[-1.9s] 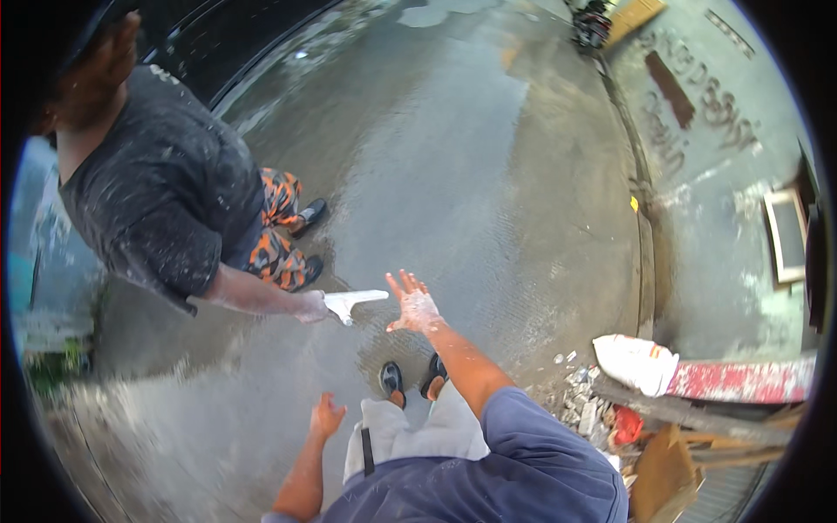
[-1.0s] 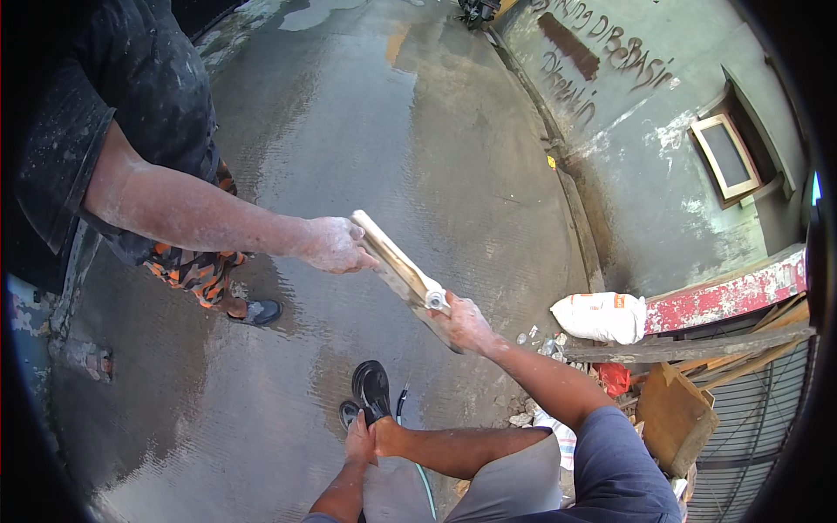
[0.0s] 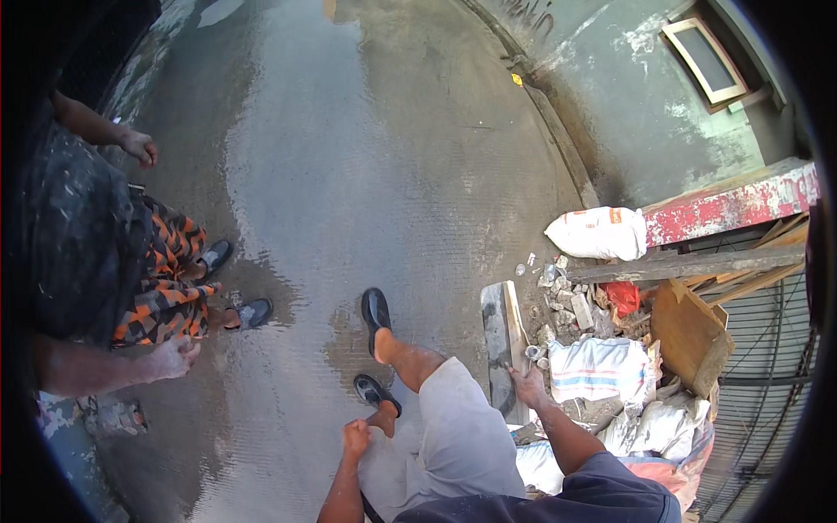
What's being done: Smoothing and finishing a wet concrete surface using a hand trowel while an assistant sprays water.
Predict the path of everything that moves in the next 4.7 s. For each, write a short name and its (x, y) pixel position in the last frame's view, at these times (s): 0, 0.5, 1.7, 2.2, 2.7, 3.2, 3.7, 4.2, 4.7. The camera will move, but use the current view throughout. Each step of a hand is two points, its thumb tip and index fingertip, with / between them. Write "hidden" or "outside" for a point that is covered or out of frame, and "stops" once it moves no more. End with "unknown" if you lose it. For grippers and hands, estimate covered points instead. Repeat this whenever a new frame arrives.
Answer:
white floor squeegee head with black rubber blade: (507, 350) (502, 350) (426, 328) (477, 204) (433, 143) (461, 125) (490, 134) (503, 121) (470, 105)
left hand: (360, 426)/(365, 437) (294, 435)/(298, 445) (394, 101)/(397, 97) (410, 89)/(409, 90) (421, 103)/(419, 100) (469, 100)/(463, 99) (514, 105)/(507, 105) (527, 117)/(520, 116) (493, 92)/(481, 104)
right hand: (504, 370)/(519, 367) (511, 360)/(522, 357) (422, 316)/(425, 328) (462, 191)/(467, 195) (443, 136)/(445, 135) (473, 120)/(477, 120) (501, 127)/(502, 127) (515, 115)/(517, 115) (486, 102)/(482, 101)

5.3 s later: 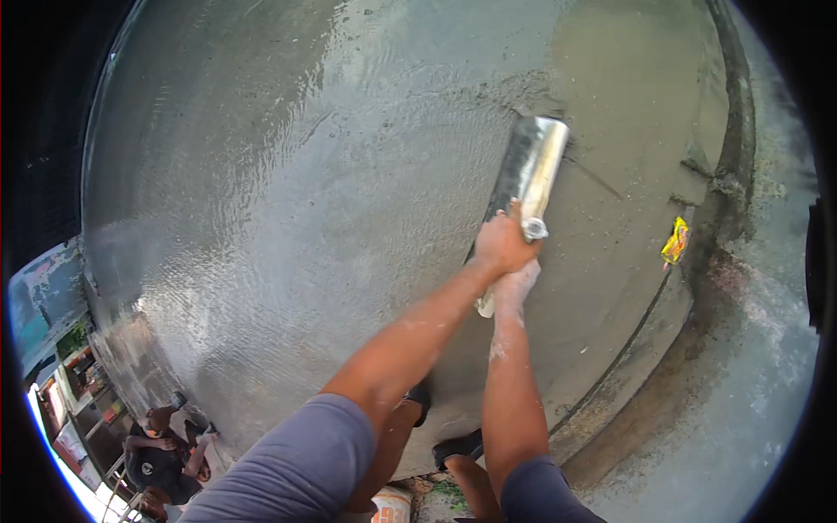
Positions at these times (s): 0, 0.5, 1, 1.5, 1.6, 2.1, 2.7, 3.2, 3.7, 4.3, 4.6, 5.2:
white floor squeegee head with black rubber blade: (521, 209) (342, 271) (612, 92) (663, 127) (556, 56) outside (673, 66) outside (719, 39) (739, 89) (741, 122) (647, 26)
left hand: (536, 235)/(509, 198) (373, 263)/(364, 267) (628, 113)/(607, 108) (685, 141)/(664, 132) (588, 85)/(569, 91) (593, 15)/(580, 11) (691, 74)/(675, 53) outside (723, 48)/(715, 42) (745, 97)/(738, 82) (724, 43)/(725, 50) unknown
right hand: (518, 240)/(512, 231) (375, 296)/(379, 291) (602, 125)/(605, 127) (664, 160)/(665, 156) (603, 115)/(602, 103) (587, 27)/(596, 34) (673, 99)/(676, 102) outside (714, 43)/(718, 52) (730, 95)/(734, 103) (738, 104)/(741, 117) outside

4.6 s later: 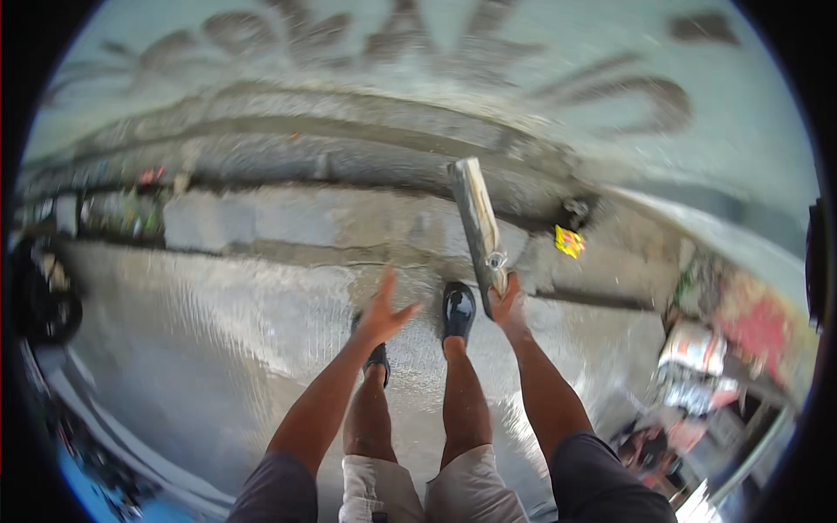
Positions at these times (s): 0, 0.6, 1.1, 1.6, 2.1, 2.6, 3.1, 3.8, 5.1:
white floor squeegee head with black rubber blade: (483, 245) (530, 423) (526, 439) (538, 424) (531, 318) (533, 424) (575, 390) (574, 389) (571, 436)
left hand: (406, 309)/(377, 266) (249, 397)/(228, 363) (443, 446)/(450, 420) (470, 420)/(481, 394) (466, 416)/(470, 387) (447, 410)/(460, 383) (464, 411)/(473, 387) (561, 341)/(584, 313) (649, 378)/(654, 368)
right hand: (486, 285)/(498, 278) (511, 445)/(515, 441) (513, 441)/(515, 445) (525, 422)/(527, 427) (511, 341)/(521, 337) (520, 425)/(523, 428) (561, 391)/(563, 396) (562, 394)/(566, 395) (569, 433)/(567, 437)

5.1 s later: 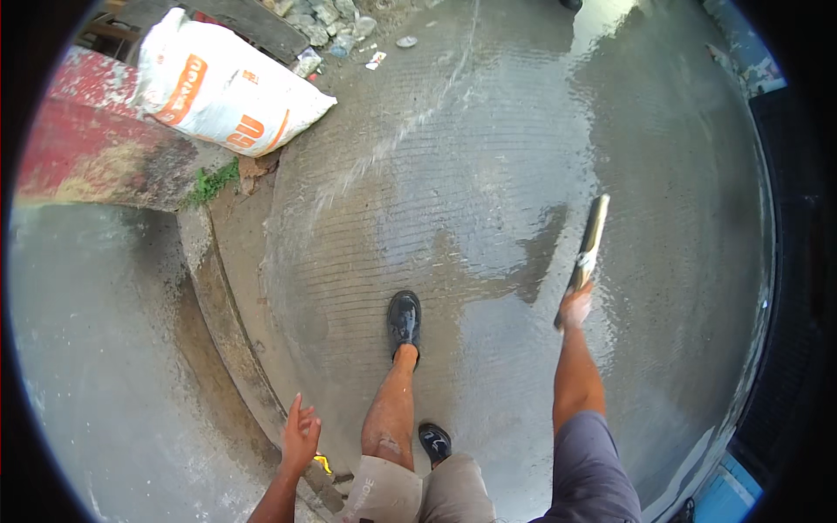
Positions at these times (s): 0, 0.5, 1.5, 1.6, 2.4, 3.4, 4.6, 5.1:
white floor squeegee head with black rubber blade: (585, 261) (352, 246) (509, 76) (515, 76) (586, 376) (566, 224) (529, 322) (517, 205)
left hand: (317, 423)/(297, 397) (296, 358)/(281, 334) (511, 95)/(496, 90) (514, 87)/(499, 83) (578, 372)/(579, 367) (551, 233)/(552, 219) (515, 319)/(529, 315) (505, 223)/(505, 209)
right hand: (570, 286)/(583, 281) (370, 277)/(371, 260) (586, 303)/(590, 307) (586, 314)/(590, 318) (490, 431)/(488, 430) (462, 343)/(462, 346) (461, 335)/(464, 344) (483, 222)/(484, 227)

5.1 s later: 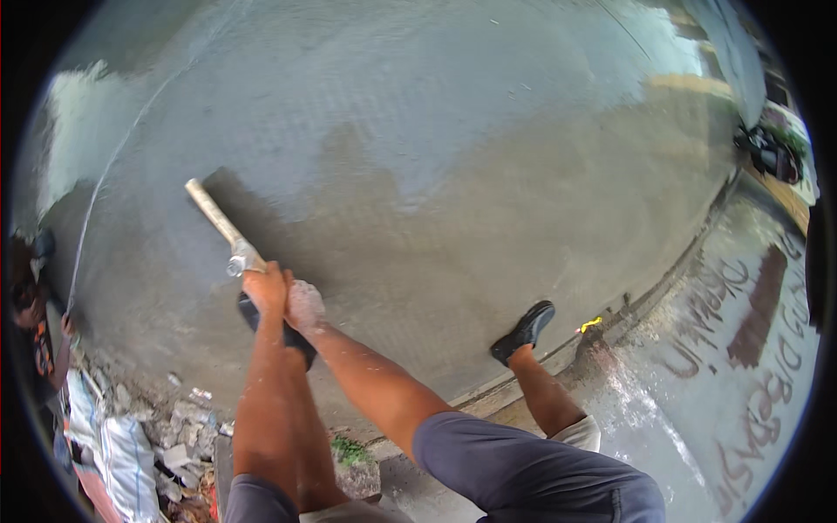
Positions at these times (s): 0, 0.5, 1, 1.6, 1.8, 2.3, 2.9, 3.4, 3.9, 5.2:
white floor squeegee head with black rubber blade: (246, 252) (609, 263) (611, 206) (636, 157) (657, 221) (646, 266) (518, 51) (638, 58) (684, 221) (693, 100)
left hand: (272, 266)/(257, 267) (599, 281)/(608, 255) (627, 241)/(611, 219) (634, 184)/(624, 173) (654, 238)/(655, 221) (654, 286)/(654, 267) (531, 78)/(514, 67) (639, 74)/(631, 61) (678, 227)/(683, 216) (693, 111)/(690, 102)
right hand: (282, 291)/(288, 279) (585, 284)/(584, 283) (597, 253)/(594, 253) (628, 188)/(625, 187) (647, 234)/(645, 236) (627, 290)/(627, 288) (700, 260)/(695, 254) (718, 262)/(707, 258) (731, 281)/(722, 274) (734, 262)/(727, 262)

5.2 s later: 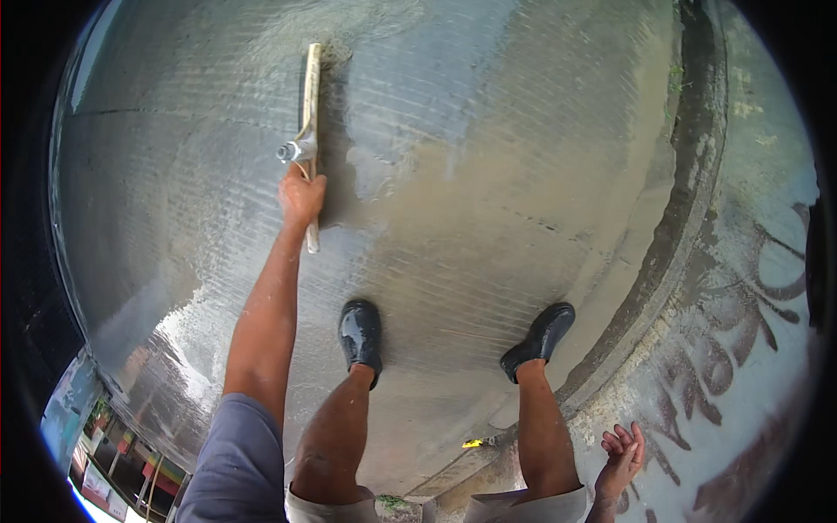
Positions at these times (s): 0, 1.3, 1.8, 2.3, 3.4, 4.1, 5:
white floor squeegee head with black rubber blade: (306, 146) outside (664, 70) outside outside (693, 81) hidden
left hand: (320, 178)/(307, 165) outside (654, 86)/(655, 67) (532, 0)/outside outside outside (334, 147)/(268, 224)
right hand: (638, 439)/(636, 421) (668, 359)/(659, 355) (644, 433)/(631, 427) (645, 440)/(634, 433) outside (683, 93)/(682, 97) unknown

